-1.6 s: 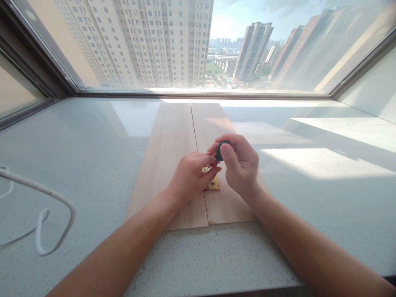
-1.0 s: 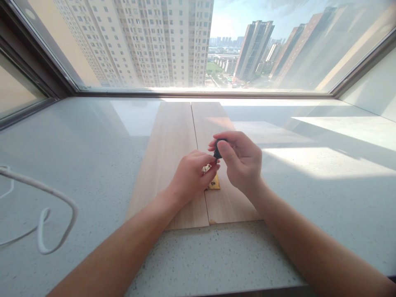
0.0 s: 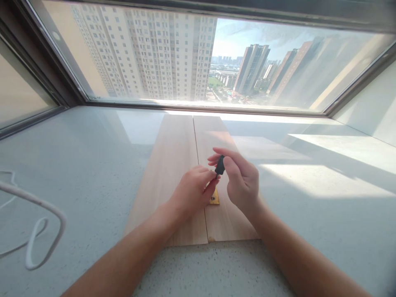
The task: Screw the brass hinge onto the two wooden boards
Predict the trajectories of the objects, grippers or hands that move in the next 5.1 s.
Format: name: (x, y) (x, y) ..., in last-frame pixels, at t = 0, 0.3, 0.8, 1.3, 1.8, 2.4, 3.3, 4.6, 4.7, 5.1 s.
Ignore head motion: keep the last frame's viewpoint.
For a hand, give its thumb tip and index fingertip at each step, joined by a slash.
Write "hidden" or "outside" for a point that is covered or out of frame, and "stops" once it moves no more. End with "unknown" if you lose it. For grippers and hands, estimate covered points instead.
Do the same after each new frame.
right hand: (225, 159)/(215, 153) (218, 166)/(221, 159) (216, 167)/(217, 162) (220, 166)/(218, 162) (220, 166)/(218, 161) (223, 166)/(217, 159) (224, 168)/(220, 160) (221, 171)/(221, 164) (225, 170)/(218, 160) (220, 171)/(218, 164)

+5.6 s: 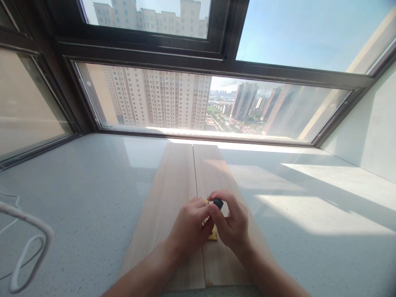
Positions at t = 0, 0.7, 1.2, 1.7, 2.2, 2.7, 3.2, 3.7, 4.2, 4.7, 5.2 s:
right hand: (212, 205)/(213, 201) (217, 205)/(213, 195) (215, 206)/(211, 196) (213, 205)/(214, 197) (213, 203)/(214, 199) (212, 205)/(214, 203) (212, 206)/(213, 201) (213, 204)/(213, 202) (217, 201)/(213, 200) (220, 197)/(212, 193) (221, 192)/(217, 194)

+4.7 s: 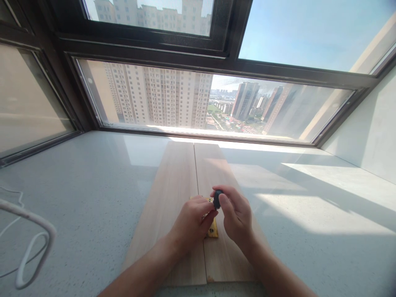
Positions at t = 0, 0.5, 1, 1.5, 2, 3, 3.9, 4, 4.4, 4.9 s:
right hand: (221, 195)/(214, 191) (223, 190)/(218, 192) (204, 181)/(219, 195) (206, 181)/(216, 195) (201, 181)/(210, 192) (213, 202)/(211, 199) (215, 202)/(225, 203) (214, 201)/(227, 202) (217, 200)/(224, 205) (218, 200)/(223, 207)

